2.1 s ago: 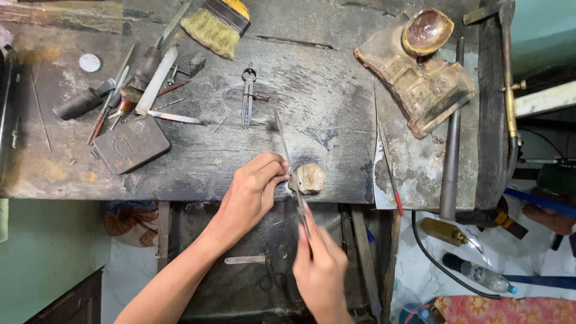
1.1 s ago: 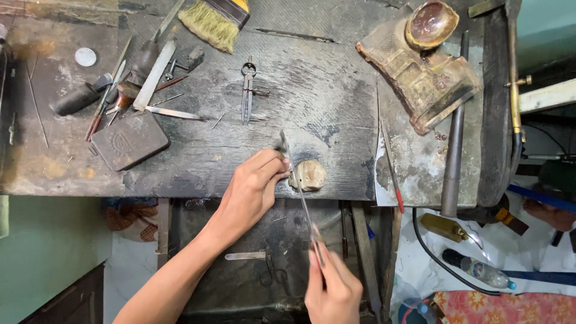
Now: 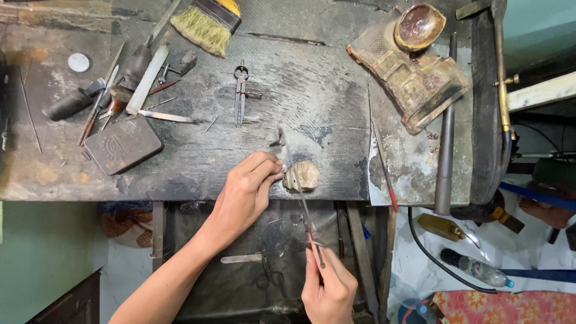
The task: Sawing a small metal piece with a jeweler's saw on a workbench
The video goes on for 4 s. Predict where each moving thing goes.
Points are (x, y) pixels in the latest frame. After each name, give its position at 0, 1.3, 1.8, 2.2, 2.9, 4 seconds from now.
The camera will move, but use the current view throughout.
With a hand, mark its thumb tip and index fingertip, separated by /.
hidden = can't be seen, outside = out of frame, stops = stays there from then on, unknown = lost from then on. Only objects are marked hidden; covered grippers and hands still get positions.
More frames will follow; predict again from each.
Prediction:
jeweler's saw: (304, 204) (294, 197) (285, 175) (290, 187) (305, 206) (289, 195)
right hand: (308, 254)/(309, 239) (299, 242)/(301, 222) (293, 222)/(295, 199) (296, 231)/(298, 208) (311, 258)/(310, 244) (291, 240)/(296, 219)

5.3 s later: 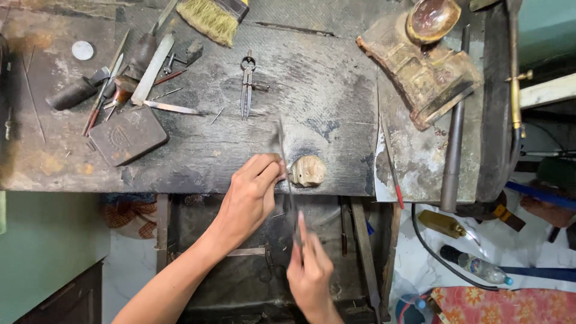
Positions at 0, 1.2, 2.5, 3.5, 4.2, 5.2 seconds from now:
jeweler's saw: (291, 191) (302, 204) (305, 179) (311, 176) (310, 175) (313, 184)
left hand: (276, 170)/(277, 179) (286, 169)/(286, 173) (287, 168)/(282, 179) (287, 171)/(288, 173) (287, 170)/(292, 171) (286, 169)/(285, 180)
right hand: (293, 241)/(302, 220) (302, 251)/(304, 253) (297, 227)/(302, 207) (300, 227)/(304, 208) (300, 225)/(305, 204) (303, 234)/(308, 213)

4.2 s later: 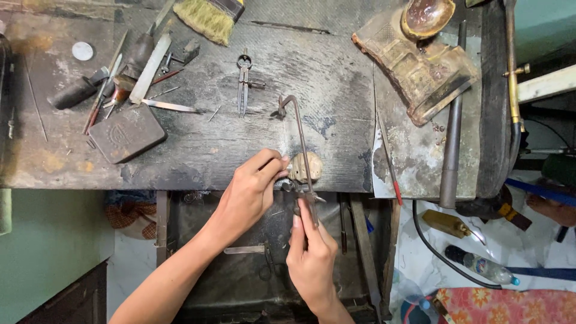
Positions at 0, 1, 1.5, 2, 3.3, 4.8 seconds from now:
jeweler's saw: (306, 171) (308, 180) (305, 188) (313, 195) (326, 193) (329, 195)
small silver metal piece: (289, 167) (288, 167) (287, 167) (287, 165) (282, 166) (276, 174)
left hand: (281, 166)/(286, 168) (280, 165)/(279, 176) (278, 166)/(279, 179) (280, 165)/(280, 176) (280, 172)/(278, 162) (284, 178)/(280, 168)
right hand: (296, 222)/(301, 200) (299, 230)/(303, 209) (295, 241)/(301, 218) (305, 248)/(307, 227) (313, 236)/(322, 222) (315, 233)/(321, 217)

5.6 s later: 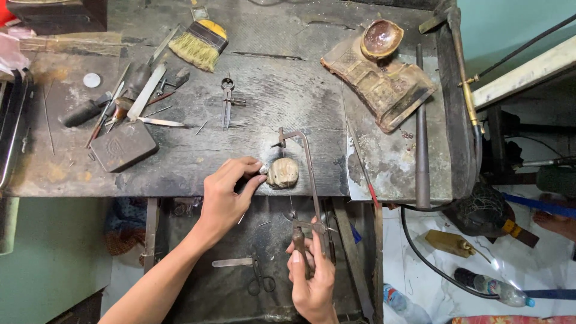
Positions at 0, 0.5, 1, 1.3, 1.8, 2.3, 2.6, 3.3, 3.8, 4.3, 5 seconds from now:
jeweler's saw: (311, 200) (286, 195) (278, 188) (283, 207) (271, 184) (270, 186) (267, 175) (267, 177) (277, 206) (271, 186) (274, 191)
right hand: (297, 255)/(315, 222) (287, 242)/(288, 232) (279, 231)/(278, 216) (288, 248)/(288, 237) (276, 226)/(277, 212) (276, 230)/(279, 205) (273, 215)/(276, 193) (275, 218)/(275, 198) (284, 250)/(287, 229) (278, 230)/(278, 215) (279, 236)/(281, 216)

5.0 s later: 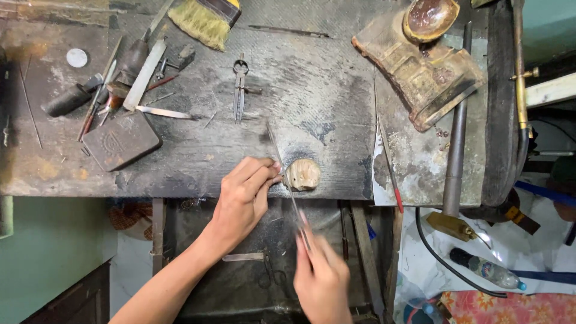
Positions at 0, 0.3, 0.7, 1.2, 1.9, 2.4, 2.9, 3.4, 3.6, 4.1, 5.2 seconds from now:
jeweler's saw: (292, 193) (294, 203) (293, 200) (288, 190) (287, 187) (299, 211) (329, 200) (330, 196) stops
left hand: (276, 175)/(276, 176) (277, 173)/(278, 175) (277, 174)/(277, 176) (277, 174)/(276, 179) (276, 174)/(276, 177) (276, 174)/(278, 176) (279, 175)/(283, 164) (279, 179)/(279, 173) (276, 179)/(277, 173) (279, 183)/(271, 180) (277, 185)/(272, 164)
right hand: (297, 244)/(300, 223) (303, 249)/(304, 227) (300, 244)/(302, 220) (296, 238)/(299, 214) (295, 236)/(299, 213) (307, 262)/(309, 249) (325, 257)/(330, 241) (323, 238)/(329, 223) (320, 236)/(327, 222) (320, 236)/(327, 220) (319, 237)/(335, 220)

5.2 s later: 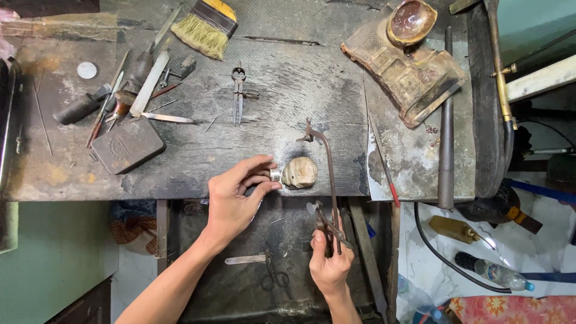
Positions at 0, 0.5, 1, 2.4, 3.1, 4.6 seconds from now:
jeweler's saw: (331, 193) (334, 193) (318, 190) (299, 181) (303, 188) (303, 208)
small silver metal piece: (275, 176) (276, 177) (284, 175) (285, 170) stops
left hand: (276, 182)/(270, 161) (271, 181)/(266, 156) (286, 180)/(285, 172) (280, 174)/(286, 168) (284, 172)/(284, 175) (281, 173)/(283, 175)
right hand: (319, 234)/(334, 217) (318, 235)/(330, 215) (309, 251)/(303, 242) (294, 235)/(296, 217) (295, 244)/(298, 223) (298, 263)/(302, 243)

